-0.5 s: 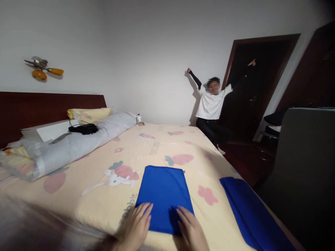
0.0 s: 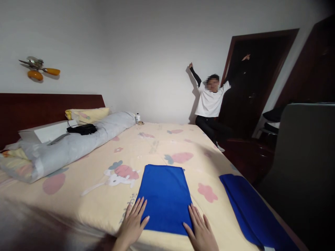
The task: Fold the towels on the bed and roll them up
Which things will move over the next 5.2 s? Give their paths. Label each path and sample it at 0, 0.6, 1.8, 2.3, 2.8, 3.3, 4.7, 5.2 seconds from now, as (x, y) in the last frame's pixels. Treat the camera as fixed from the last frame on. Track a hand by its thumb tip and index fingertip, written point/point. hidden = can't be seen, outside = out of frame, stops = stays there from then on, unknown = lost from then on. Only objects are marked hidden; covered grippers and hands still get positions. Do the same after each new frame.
left hand: (147, 217)/(147, 201) (156, 192)/(155, 183) (154, 179)/(153, 171) (151, 221)/(156, 206) (129, 225)/(141, 215) (130, 223)/(137, 221) (142, 217)/(150, 203) (132, 221)/(140, 216)
right hand: (183, 224)/(187, 207) (171, 197)/(175, 187) (172, 177)/(178, 171) (179, 228)/(175, 209) unknown

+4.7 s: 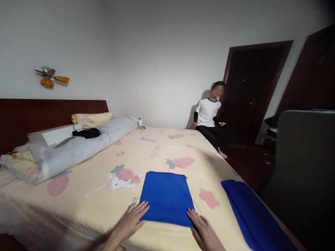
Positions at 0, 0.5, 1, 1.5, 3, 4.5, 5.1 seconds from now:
small blue towel: (166, 198) (166, 206) (166, 204) (166, 204) (164, 202) (163, 205) (165, 195)
left hand: (143, 221)/(151, 207) (133, 225)/(141, 221) (142, 213)/(147, 200) (145, 226)/(153, 209) (145, 219)/(152, 203) (145, 215)/(150, 197) (145, 214)/(150, 201)
right hand: (191, 227)/(186, 213) (197, 230)/(191, 225) (189, 217)/(187, 208) (193, 231)/(185, 214) (189, 220)/(181, 203) (180, 213)/(178, 196) (185, 186)/(180, 181)

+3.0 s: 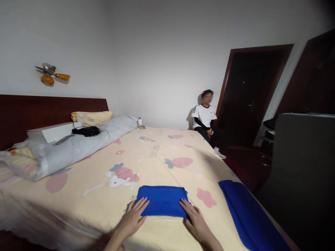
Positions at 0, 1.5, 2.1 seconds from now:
small blue towel: (162, 201) (161, 204) (164, 194)
right hand: (187, 218)/(179, 202) (178, 211)/(176, 195) (184, 185)/(179, 180)

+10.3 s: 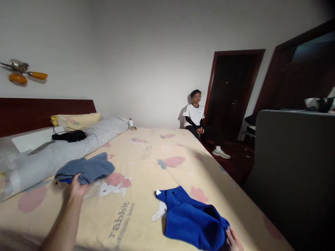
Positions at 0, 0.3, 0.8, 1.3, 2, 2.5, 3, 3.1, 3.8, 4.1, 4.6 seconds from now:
long blue towel: (193, 219) (194, 221) (193, 221) (182, 212) (173, 213) (171, 213) (165, 214) (166, 213) (172, 211) stops
grey towel bundled with blue cloth: (85, 169) (79, 177) (70, 188) stops
right hand: (224, 224)/(223, 221) (226, 227)/(219, 220) (215, 224)/(217, 223) (204, 198)/(201, 199) (162, 213)/(163, 209) (171, 202)/(169, 201) (213, 198)/(212, 197) (216, 196)/(215, 194) (220, 189)/(220, 193) (220, 188)/(219, 192) (222, 190)/(221, 187)

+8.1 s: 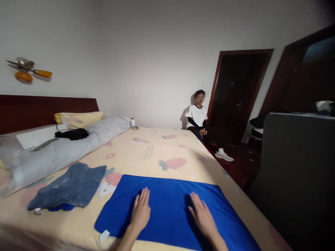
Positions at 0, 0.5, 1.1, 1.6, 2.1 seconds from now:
left hand: (145, 208)/(149, 191) (137, 186)/(136, 179) (158, 194)/(160, 186) (137, 182)/(136, 176) (124, 181)/(124, 175)
right hand: (190, 207)/(190, 195) (193, 196)/(195, 187) (168, 196)/(166, 188) (190, 189)/(192, 182) (208, 191)/(214, 186)

